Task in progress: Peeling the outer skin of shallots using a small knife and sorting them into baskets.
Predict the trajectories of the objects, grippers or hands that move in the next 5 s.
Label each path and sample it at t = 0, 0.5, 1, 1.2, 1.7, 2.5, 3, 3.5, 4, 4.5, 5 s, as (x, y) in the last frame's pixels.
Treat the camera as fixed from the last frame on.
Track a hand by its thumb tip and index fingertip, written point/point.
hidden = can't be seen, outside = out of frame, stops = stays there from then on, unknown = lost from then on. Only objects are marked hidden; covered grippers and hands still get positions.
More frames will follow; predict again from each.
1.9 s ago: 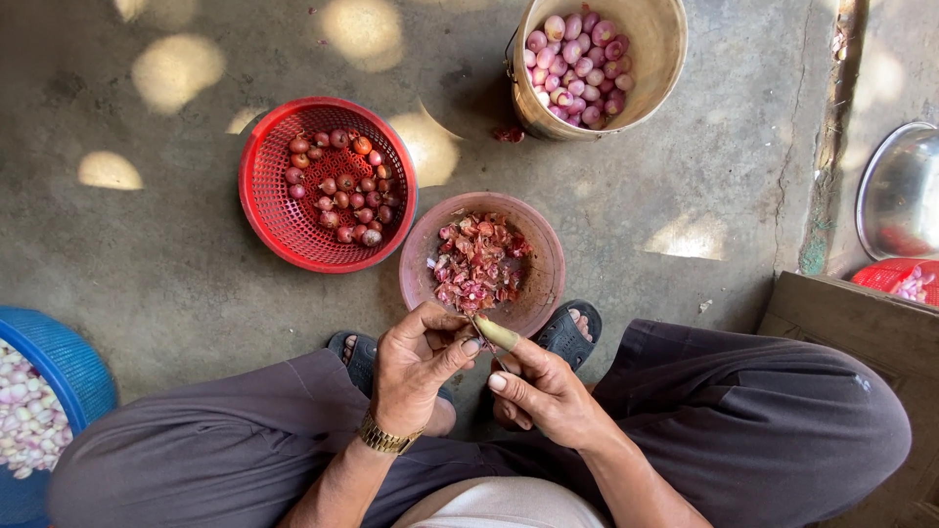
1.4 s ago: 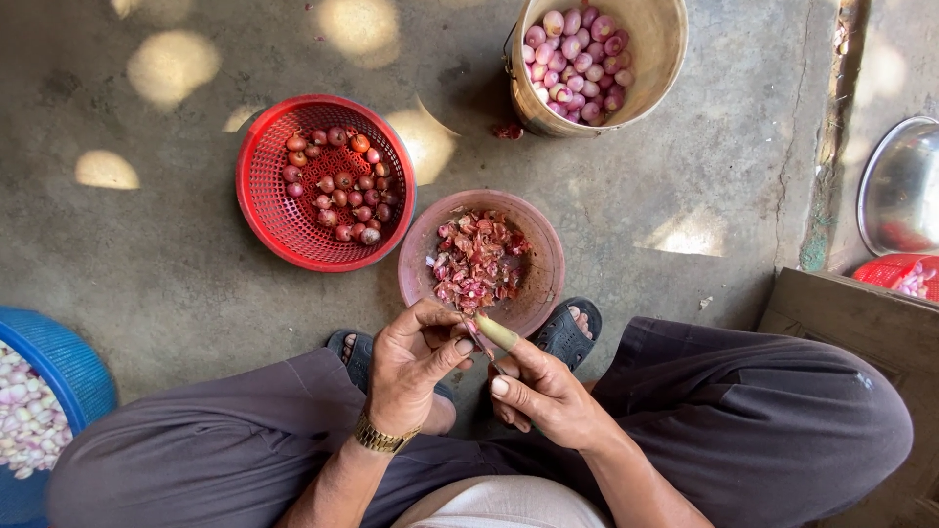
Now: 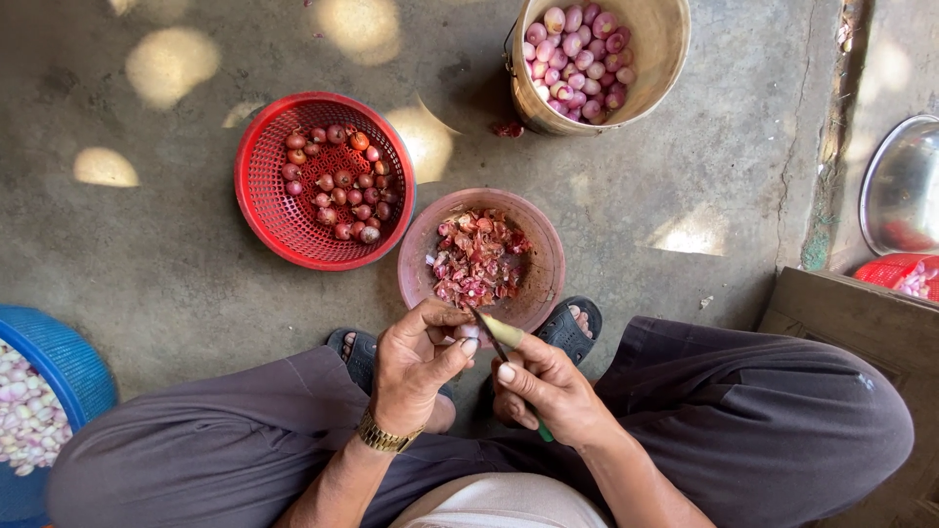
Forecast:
small green-handled knife: (503, 356) (500, 361) (509, 355) (515, 354) (512, 354) (519, 352) (536, 335) (533, 322) (533, 323) (518, 336) (512, 340)
small pale pink shallot: (468, 333) (469, 329) (471, 331) (471, 331) (476, 334) (475, 330) (480, 295) (538, 173) (600, 63) hidden hidden
small pinkish shallot: (368, 233) (368, 233) (368, 233) (368, 233) (368, 233) (368, 233) (368, 233) (368, 233) (390, 248) (415, 264) (442, 282)
left hand: (472, 351)/(466, 323) (473, 354)/(456, 320) (467, 354)/(462, 309) (459, 348)/(467, 313) (475, 352)/(471, 317) (475, 347)/(475, 318) (466, 303)/(482, 278) (519, 172)/(531, 153) (436, 62)/(418, 25) (383, 224)/(378, 213) (443, 290)/(455, 258)
right hand: (502, 372)/(483, 327) (497, 383)/(481, 317) (506, 370)/(487, 321) (514, 367)/(493, 315) (509, 368)/(493, 317) (517, 362)/(500, 311) (529, 330)/(527, 282) (530, 312)/(522, 272) (531, 312)/(517, 289) (493, 345)/(514, 270) (510, 345)/(495, 292)

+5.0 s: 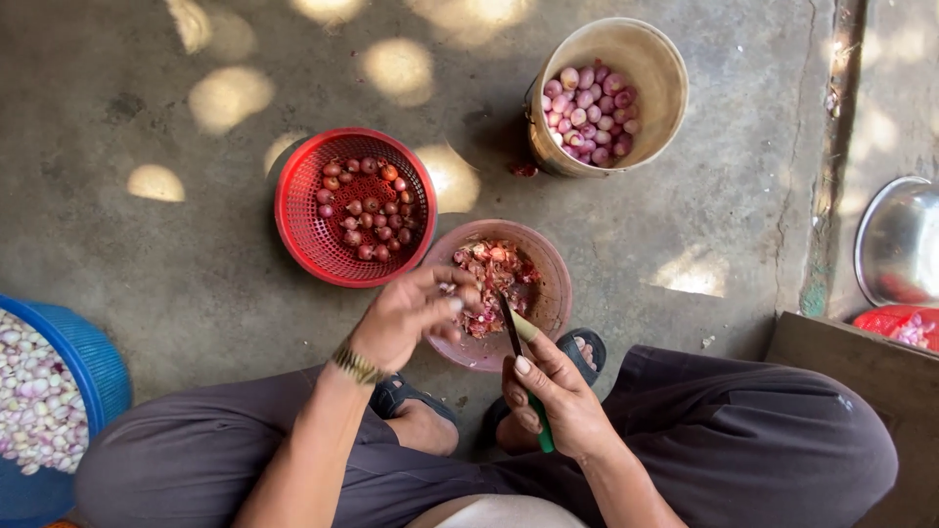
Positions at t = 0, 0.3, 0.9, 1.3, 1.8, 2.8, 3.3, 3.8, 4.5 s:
small green-handled knife: (521, 359) (516, 373) (503, 373) (508, 370) (520, 364) (528, 360) (542, 349) (524, 368) (530, 360)
small pinkish shallot: (461, 298) (468, 329) (474, 338) (483, 343) (490, 334) (463, 318) (482, 325) (488, 332) (499, 333)
left hand: (459, 308)/(471, 279) (460, 342)/(468, 307) (481, 367)/(468, 335) (492, 365)/(478, 346) (489, 360)/(488, 309) (464, 310)/(473, 300) (476, 329)/(485, 311) (486, 344)/(484, 317) (492, 354)/(489, 327)
right hand: (520, 363)/(506, 314) (516, 377)/(500, 319) (500, 394)/(491, 330) (504, 388)/(492, 333) (516, 376)/(506, 329) (527, 369)/(513, 325) (536, 355)/(524, 314) (521, 378)/(509, 324) (527, 369)/(517, 332)

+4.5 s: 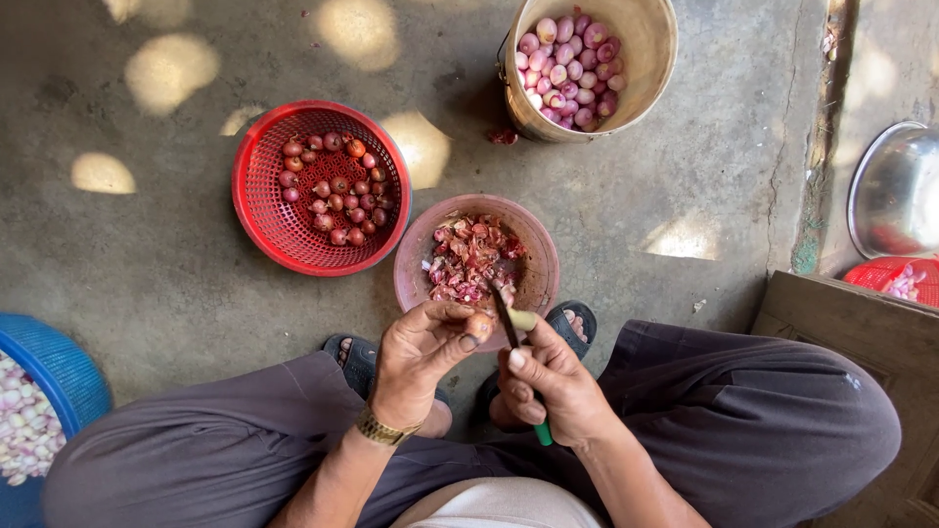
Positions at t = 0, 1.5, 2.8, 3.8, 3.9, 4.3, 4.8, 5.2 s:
small green-handled knife: (515, 348) (514, 351) (514, 373) (503, 375) (498, 367) (502, 362) (515, 353) (506, 360)
right hand: (513, 358)/(500, 319) (519, 361)/(493, 320) (501, 386)/(487, 319) (497, 387)/(488, 312) (493, 385)/(485, 316) (501, 379)/(485, 327) (512, 368)/(497, 310) (503, 378)/(490, 324)

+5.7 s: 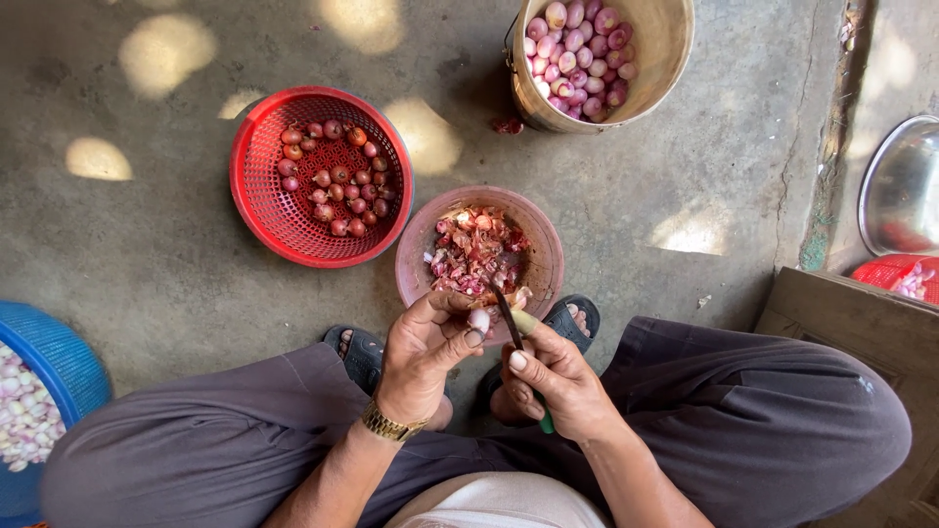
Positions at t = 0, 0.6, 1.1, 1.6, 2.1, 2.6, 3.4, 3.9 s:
small pinkish shallot: (478, 320) (478, 318) (467, 323) (462, 309) stops
left hand: (478, 341)/(470, 306) (475, 335)/(475, 306) (476, 351)/(466, 291) (453, 325)/(460, 295) (457, 327)/(461, 298) (462, 341)/(456, 300) (463, 337)/(460, 299) (468, 331)/(463, 291)
right hand: (515, 362)/(503, 310) (521, 357)/(502, 310) (515, 371)/(486, 307) (519, 354)/(496, 287) (518, 347)/(500, 298) (516, 359)/(487, 317) stops

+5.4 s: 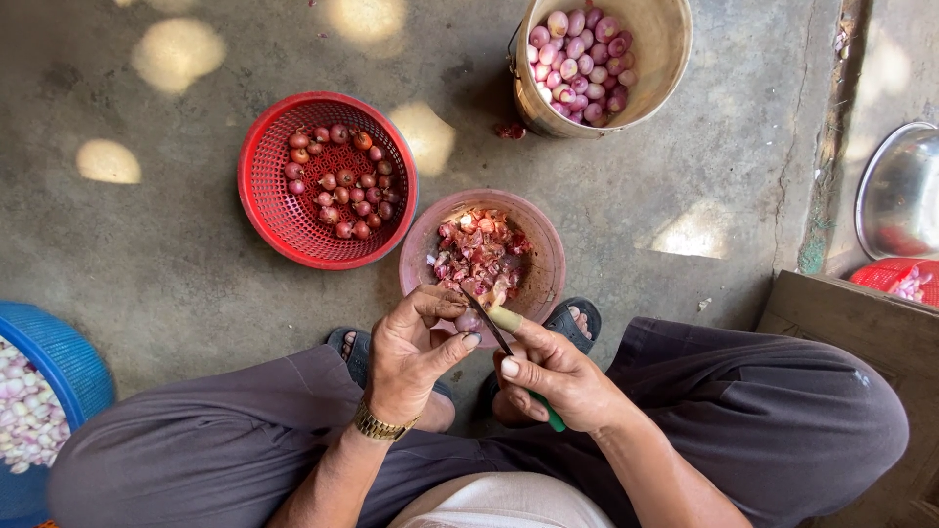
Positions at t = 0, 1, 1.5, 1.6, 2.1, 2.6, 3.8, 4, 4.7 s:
small green-handled knife: (508, 352) (508, 349) (526, 319) (522, 314) (527, 324) (509, 334) (512, 336) (507, 337) (500, 347)
small pinkish shallot: (467, 323) (468, 317) (473, 290) (488, 254) hidden hidden hidden hidden hidden
reddish-purple shallot: (361, 230) (361, 230) (361, 230) (361, 230) (387, 222) (413, 213) (455, 306) (447, 299) (469, 316)
left hand: (475, 347)/(461, 310) (468, 334)/(458, 302) (467, 289)/(469, 274) (481, 253)/(483, 244) (364, 227)/(353, 224) (424, 234)/(421, 204) (460, 326)/(456, 288) (448, 324)/(429, 287) (483, 339)/(462, 312)
right hand: (505, 367)/(484, 309) (510, 361)/(484, 315) (526, 311)/(514, 269) (525, 307)/(511, 268) (497, 326)/(492, 289) (494, 323)/(482, 270) (502, 335)/(487, 285) (500, 346)/(487, 283) (496, 355)/(481, 309)

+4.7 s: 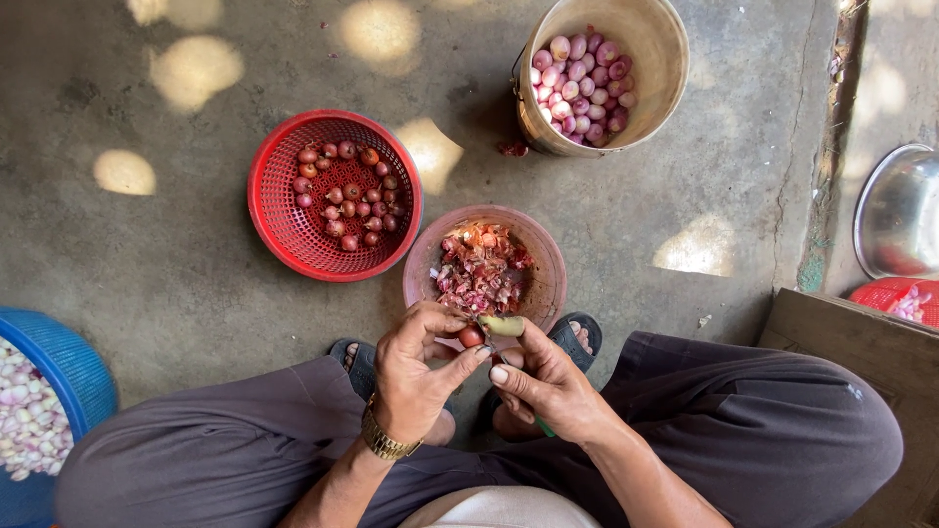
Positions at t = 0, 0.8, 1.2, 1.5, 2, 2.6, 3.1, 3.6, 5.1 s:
left hand: (485, 357)/(464, 330) (463, 351)/(462, 315) (458, 349)/(462, 317) (470, 358)/(463, 318) (467, 354)/(461, 321) (468, 353)/(461, 320) (466, 349)/(463, 306) (469, 351)/(464, 316) (469, 352)/(458, 313)
right hand: (498, 374)/(483, 327) (512, 377)/(485, 314) (517, 370)/(485, 320) (506, 380)/(477, 310) (514, 375)/(480, 314) (505, 373)/(480, 319) (512, 375)/(490, 303) (507, 364)/(488, 319) (514, 362)/(494, 306)

